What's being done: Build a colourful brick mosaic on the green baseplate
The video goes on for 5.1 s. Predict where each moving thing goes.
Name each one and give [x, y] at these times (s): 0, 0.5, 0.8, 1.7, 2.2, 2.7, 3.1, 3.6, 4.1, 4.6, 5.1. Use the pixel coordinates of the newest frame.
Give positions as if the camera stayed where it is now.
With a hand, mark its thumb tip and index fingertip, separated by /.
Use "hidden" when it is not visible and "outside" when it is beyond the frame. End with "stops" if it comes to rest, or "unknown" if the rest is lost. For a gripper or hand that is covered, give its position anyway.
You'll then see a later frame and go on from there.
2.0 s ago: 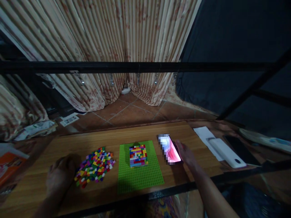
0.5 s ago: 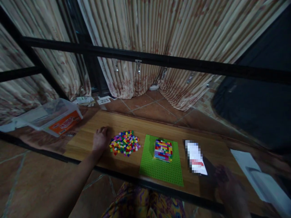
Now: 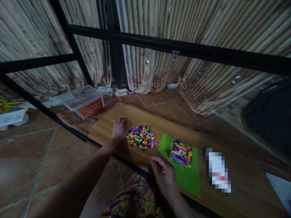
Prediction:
small purple brick: hidden hidden hidden [150, 150] [150, 153] [150, 149] [148, 147] [151, 146] [174, 160] [182, 156] [183, 156]
right hand: [153, 161]/[150, 160] [143, 151]/[144, 151] [148, 152]/[147, 153] [152, 154]/[147, 151] [150, 154]/[149, 152] [150, 151]/[149, 149] [149, 150]/[148, 147] [152, 149]/[150, 144] [177, 164]/[175, 159] [184, 158]/[183, 156] [186, 158]/[184, 157]

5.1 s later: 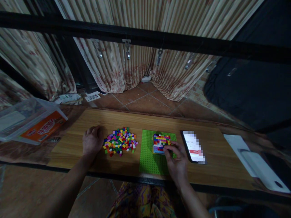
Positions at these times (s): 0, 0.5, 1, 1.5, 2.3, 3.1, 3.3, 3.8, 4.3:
small blue brick: hidden hidden hidden [132, 152] [162, 153] [158, 145] stops
right hand: [166, 149]/[165, 148] [167, 150]/[166, 148] [142, 158]/[140, 154] [133, 155]/[131, 153] [163, 156]/[160, 151] [159, 147]/[158, 144] [158, 146]/[156, 143] [157, 146]/[157, 144] [159, 148]/[157, 144]

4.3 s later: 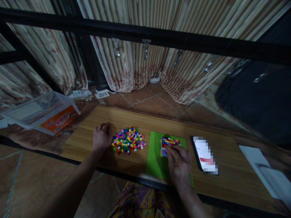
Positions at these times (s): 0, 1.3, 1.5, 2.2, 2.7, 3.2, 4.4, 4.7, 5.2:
small toy brick: hidden hidden hidden hidden [133, 154] [161, 156] [170, 148] stops
right hand: [169, 152]/[166, 147] [172, 156]/[170, 148] [152, 161]/[148, 156] [135, 152]/[134, 153] [135, 155]/[134, 159] [163, 161]/[159, 157] [172, 150]/[171, 148] stops

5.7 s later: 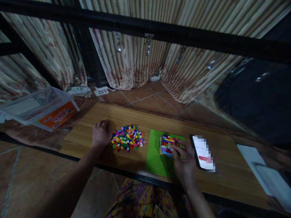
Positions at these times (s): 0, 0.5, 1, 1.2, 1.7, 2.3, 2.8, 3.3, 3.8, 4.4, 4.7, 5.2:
right hand: [173, 149]/[170, 147] [173, 150]/[170, 147] [173, 150]/[170, 147] [172, 150]/[170, 148] [172, 151]/[170, 148] [174, 149]/[173, 145] [172, 144]/[175, 139] [171, 145]/[175, 140] [140, 151]/[134, 147] [139, 153]/[136, 150] [141, 153]/[137, 149] [143, 151]/[137, 147]

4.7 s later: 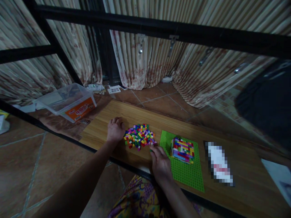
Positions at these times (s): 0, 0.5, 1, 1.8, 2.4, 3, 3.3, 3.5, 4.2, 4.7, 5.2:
small red brick: [151, 149] [151, 147] [152, 147] [177, 145] [178, 145] [178, 145] hidden hidden hidden hidden hidden
right hand: [152, 152]/[148, 147] [154, 151]/[149, 146] [154, 149]/[151, 147] [179, 146]/[178, 144] [181, 146]/[179, 145] [182, 147]/[180, 145] [177, 153]/[175, 149] [157, 158]/[153, 155] [141, 149]/[139, 148] [146, 152]/[143, 153] [148, 151]/[144, 149]

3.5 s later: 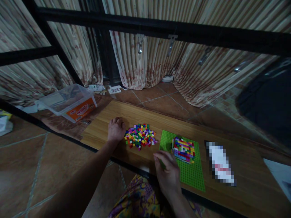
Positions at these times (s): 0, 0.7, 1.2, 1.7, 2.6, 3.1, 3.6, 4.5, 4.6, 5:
small red brick: hidden hidden [145, 151] [147, 148] [175, 147] [176, 142] stops
right hand: [158, 157]/[153, 154] [141, 148]/[139, 148] [146, 152]/[143, 152] [148, 151]/[144, 148] [178, 150]/[174, 147] [178, 145]/[174, 141] [177, 145]/[173, 146] stops

